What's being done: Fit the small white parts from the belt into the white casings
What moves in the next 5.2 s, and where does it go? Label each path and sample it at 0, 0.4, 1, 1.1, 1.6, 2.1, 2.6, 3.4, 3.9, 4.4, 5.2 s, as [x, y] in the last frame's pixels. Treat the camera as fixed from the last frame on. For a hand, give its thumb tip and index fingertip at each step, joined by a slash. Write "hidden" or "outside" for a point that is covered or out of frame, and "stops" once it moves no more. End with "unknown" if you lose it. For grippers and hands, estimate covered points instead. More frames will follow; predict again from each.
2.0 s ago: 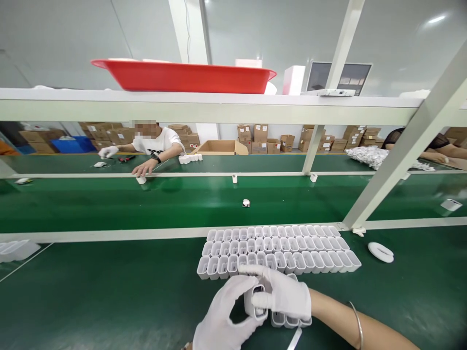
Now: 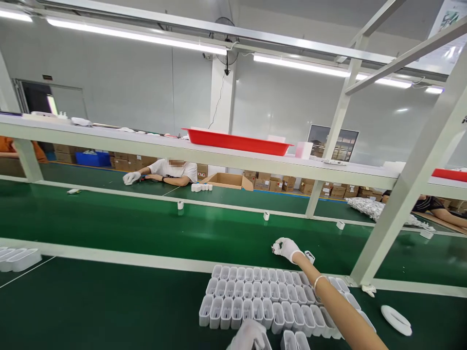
white plastic casing: hidden [260, 331] [270, 334] [269, 334] [266, 336] [279, 349] outside [279, 346] outside outside [314, 292]
small white and black part: hidden [277, 312] [275, 331] [274, 332] [271, 333] [277, 342] [274, 342] [272, 341] outside outside hidden

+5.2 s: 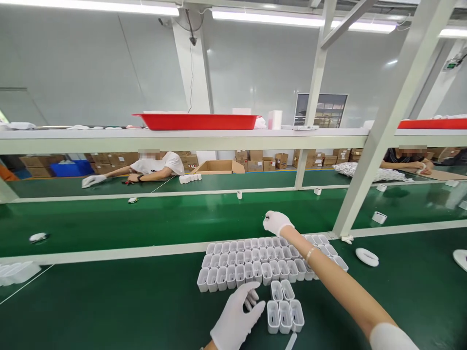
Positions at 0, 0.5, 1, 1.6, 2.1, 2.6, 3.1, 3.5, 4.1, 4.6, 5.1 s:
white plastic casing: [325, 232] [350, 214] stops
white plastic casing: [273, 316] [273, 316] [273, 316] [273, 314] [271, 312] [270, 313] [268, 324] [265, 327] [267, 330] [267, 331] [265, 315]
white plastic casing: [285, 316] [285, 316] [285, 316] [285, 316] [284, 313] [282, 315] [281, 322] [278, 324] [279, 326] [279, 327] [277, 318]
white plastic casing: [297, 315] [297, 315] [297, 315] [296, 317] [295, 312] [293, 315] [293, 319] [290, 317] [289, 319] [290, 322] [289, 317]
left hand: [261, 301]/[259, 287] [267, 290]/[271, 299] [268, 291]/[271, 300] [279, 336]/[268, 314] [277, 327]/[269, 318] [280, 326]/[268, 320] [275, 337]/[266, 319] [273, 336]/[265, 321] [276, 340]/[265, 322] [268, 328]/[265, 324] [277, 332]/[270, 317]

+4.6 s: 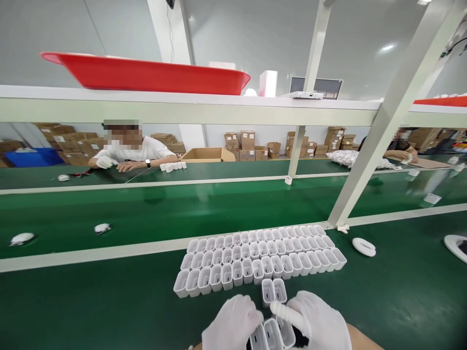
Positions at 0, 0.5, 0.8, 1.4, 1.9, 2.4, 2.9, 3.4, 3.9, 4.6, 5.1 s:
white plastic casing: [259, 338] [257, 322] [256, 317] [256, 316] [256, 317] [255, 317] [256, 317] [256, 317] [255, 317] [262, 312] [257, 311]
white plastic casing: [273, 334] [270, 320] [269, 317] [270, 316] [266, 312] stops
white plastic casing: [286, 332] [283, 318] [283, 316] [283, 315] [279, 311] stops
small white and black part: [102, 228] [102, 228] [102, 228] [102, 228] [102, 228] [102, 228] [102, 228] [102, 228] [102, 228] [102, 228] [181, 222]
left hand: [260, 332]/[257, 326] [271, 338]/[262, 319] [273, 339]/[269, 292] [273, 333]/[266, 306] [269, 333]/[260, 318] [269, 332]/[258, 318] [270, 330]/[260, 318] [268, 330]/[260, 318] [266, 328]/[260, 315] [274, 314]/[273, 297] unknown
right hand: outside/[269, 302] [282, 339]/[268, 293] [283, 341]/[268, 292] [279, 339]/[267, 287] [286, 291]/[285, 258] [291, 275]/[294, 281] [295, 270]/[309, 289] [301, 274]/[316, 289] [310, 274]/[323, 289] [250, 233]/[249, 231] [216, 220]/[218, 217]

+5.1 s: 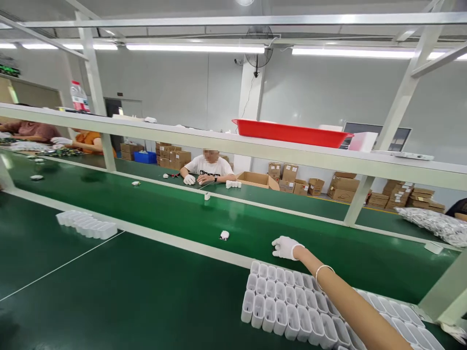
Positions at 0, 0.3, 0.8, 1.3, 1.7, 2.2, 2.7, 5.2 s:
small white and black part: [276, 247] [289, 253] [370, 323] outside outside outside outside hidden
small white and black part: [225, 235] [225, 235] [225, 235] [225, 235] [225, 235] [225, 235] [225, 235] [340, 266]
right hand: [271, 250]/[272, 248] [284, 255]/[284, 252] [340, 340]/[330, 302] outside outside outside outside [331, 243]/[333, 239]

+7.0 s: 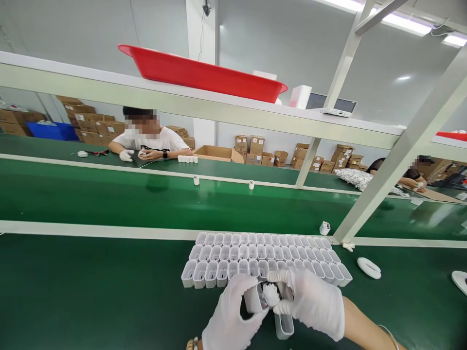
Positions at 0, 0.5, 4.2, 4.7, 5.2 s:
white plastic casing: [255, 298] [254, 302] [268, 320] [273, 303] hidden
small white and black part: [271, 294] [268, 296] [258, 312] [267, 297] hidden
left hand: [256, 302]/[255, 284] [256, 305]/[258, 286] [257, 317]/[256, 290] [262, 311]/[258, 278] [265, 313]/[271, 292]
right hand: [283, 312]/[281, 305] [269, 317]/[271, 309] unknown

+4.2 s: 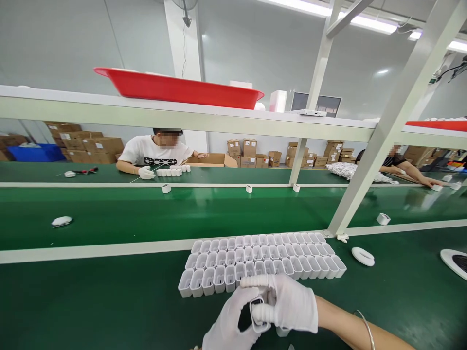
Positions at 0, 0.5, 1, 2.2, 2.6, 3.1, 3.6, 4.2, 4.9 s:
white plastic casing: [259, 315] [261, 298] hidden [311, 215] [311, 215] [311, 215] [311, 215] [311, 215] hidden
small white and black part: [258, 312] [264, 295] hidden hidden hidden hidden hidden hidden hidden
left hand: [257, 316]/[254, 291] [261, 310]/[255, 279] [264, 312]/[270, 291] [261, 310]/[269, 294] [252, 315]/[258, 312] [258, 315]/[264, 304] [258, 312]/[265, 299] [257, 307]/[262, 296] [257, 308]/[262, 290]

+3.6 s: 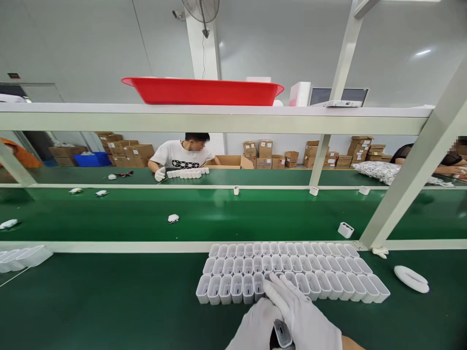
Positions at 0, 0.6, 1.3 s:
left hand: [279, 333]/[287, 318] [278, 328]/[283, 313] [277, 328]/[282, 306]
right hand: outside/[263, 284] [272, 348]/[263, 283] [271, 349]/[263, 287]

